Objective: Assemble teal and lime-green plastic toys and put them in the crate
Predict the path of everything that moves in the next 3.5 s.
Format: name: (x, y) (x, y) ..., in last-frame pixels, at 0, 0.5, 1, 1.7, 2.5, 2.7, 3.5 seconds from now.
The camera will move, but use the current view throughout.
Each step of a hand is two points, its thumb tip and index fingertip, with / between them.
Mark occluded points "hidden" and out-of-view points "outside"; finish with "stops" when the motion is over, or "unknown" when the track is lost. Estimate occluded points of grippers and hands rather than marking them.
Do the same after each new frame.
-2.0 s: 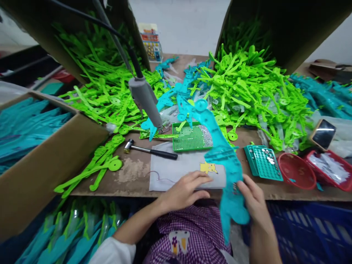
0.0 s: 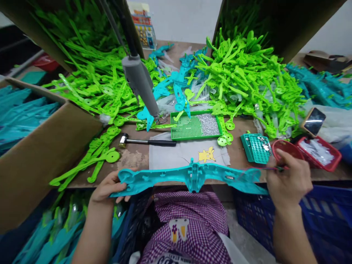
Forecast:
teal bow-shaped toy shell: (194, 175) (190, 162) (186, 156) (186, 157) (184, 159) (182, 162) (182, 162)
thin wire harness with LEDs: (271, 167) hidden hidden (192, 170) (176, 155) (189, 171) (191, 172)
left hand: (128, 184)/(139, 170) (141, 176)/(147, 170) (145, 170)/(147, 163) (165, 149)/(166, 142) (164, 135)/(163, 136) (182, 152)/(183, 152) (190, 171)/(192, 167)

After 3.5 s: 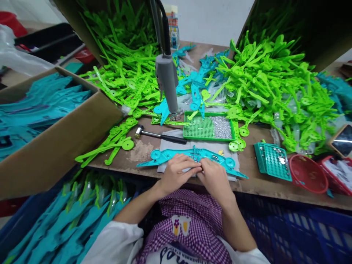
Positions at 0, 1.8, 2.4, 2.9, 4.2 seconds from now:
thin wire harness with LEDs: (199, 170) (239, 180) (209, 178) (212, 180) (208, 184)
left hand: (200, 169)/(202, 165) (184, 164)/(184, 159) (190, 154)/(190, 158) (192, 156)/(191, 158) (191, 156)/(194, 156)

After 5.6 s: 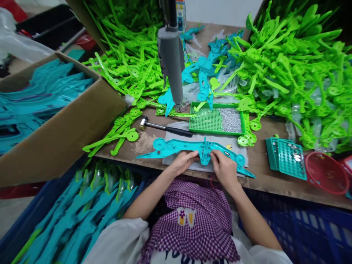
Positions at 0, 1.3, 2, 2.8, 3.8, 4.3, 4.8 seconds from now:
thin wire harness with LEDs: (213, 180) (217, 181) (219, 181) (221, 180) (224, 178) stops
left hand: (200, 152)/(203, 151) (202, 151)/(202, 151) (201, 152)/(201, 153) (201, 152)/(201, 152) (186, 146)/(186, 146) (185, 145)/(185, 145) (194, 151)/(195, 150)
right hand: (212, 155)/(210, 154) (208, 153)/(207, 154) (208, 153)/(207, 154) (209, 153)/(208, 153) (208, 156)/(203, 156) stops

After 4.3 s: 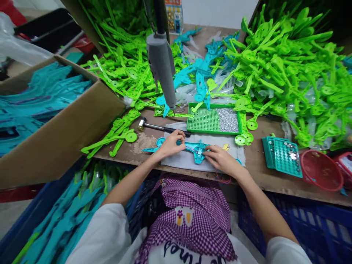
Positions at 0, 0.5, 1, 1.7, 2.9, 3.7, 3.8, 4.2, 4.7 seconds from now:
teal bow-shaped toy shell: (199, 150) (200, 150) (199, 151) (200, 151) (198, 152) (195, 153) (190, 153) (202, 150) (202, 151)
thin wire harness with LEDs: (222, 177) (222, 176) (221, 176) (194, 150) (191, 150) hidden hidden hidden hidden
left hand: (183, 145)/(183, 145) (192, 150)/(193, 149) (188, 145)/(189, 145) (157, 127)/(156, 128) (137, 133)/(138, 131) (141, 143)/(143, 141) (140, 142)/(144, 139) (137, 147)/(141, 144) (137, 145)/(137, 145)
right hand: (206, 157)/(201, 156) (207, 155)/(201, 153) (206, 155)/(201, 155) (209, 154)/(204, 149) (256, 154)/(257, 154) (193, 154)/(192, 148) (183, 147)/(182, 141) (179, 156)/(177, 145) (179, 156)/(177, 145)

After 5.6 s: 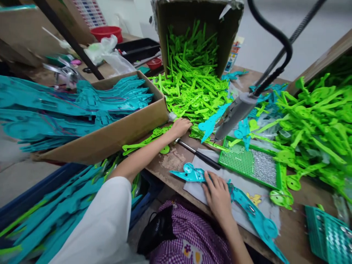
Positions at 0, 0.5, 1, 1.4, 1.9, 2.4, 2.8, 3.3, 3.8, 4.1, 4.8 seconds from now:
teal bow-shaped toy shell: (231, 190) (233, 191) (230, 189) (230, 189) (230, 189) (230, 190) (234, 196) (237, 202) (231, 203) (201, 199) (201, 199)
thin wire harness with LEDs: hidden hidden hidden hidden (190, 157) (203, 163) (207, 168) (205, 177) (192, 180) (182, 182) (189, 153)
small black-handled hammer: (196, 153) (196, 153) (194, 144) (199, 137) stops
lime-green toy arm with disc end: hidden hidden hidden (175, 119) (169, 141) (188, 145) (189, 154) (185, 159) (185, 161) (183, 161) (187, 163)
left hand: (189, 126)/(191, 126) (188, 122)/(192, 122) (189, 112)/(186, 113) (176, 121)/(175, 120) (171, 147)/(168, 147) (191, 149)/(186, 149) (192, 159)/(187, 158) (199, 186)/(206, 180) (192, 189)/(196, 190) (186, 183)/(187, 183) (184, 149)/(191, 148)
right hand: (204, 185)/(204, 172) (208, 179)/(204, 170) (201, 152)/(202, 150) (198, 155)/(199, 153) (191, 154)/(191, 156) (205, 173)/(203, 169) (208, 184)/(206, 179) (212, 200)/(208, 197) (197, 203)/(196, 179) (182, 185)/(184, 180) (187, 149)/(188, 151)

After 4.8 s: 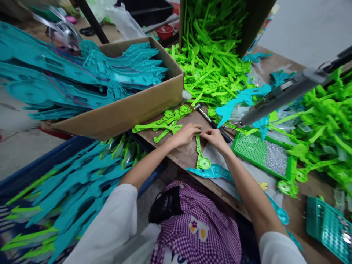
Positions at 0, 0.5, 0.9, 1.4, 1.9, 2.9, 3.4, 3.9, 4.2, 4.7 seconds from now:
thin wire harness with LEDs: (202, 138) (199, 139) (199, 139) (198, 135) (199, 140) (199, 148) (199, 148) (199, 147) (200, 150) (202, 157)
left hand: (197, 134)/(204, 134) (197, 137)/(202, 135) (198, 137)/(200, 133) (198, 136)/(199, 133) (197, 137)/(200, 133) (198, 137)/(201, 133) (198, 137)/(200, 133) (198, 137)/(200, 134) (198, 151)/(203, 148) (198, 151)/(200, 147)

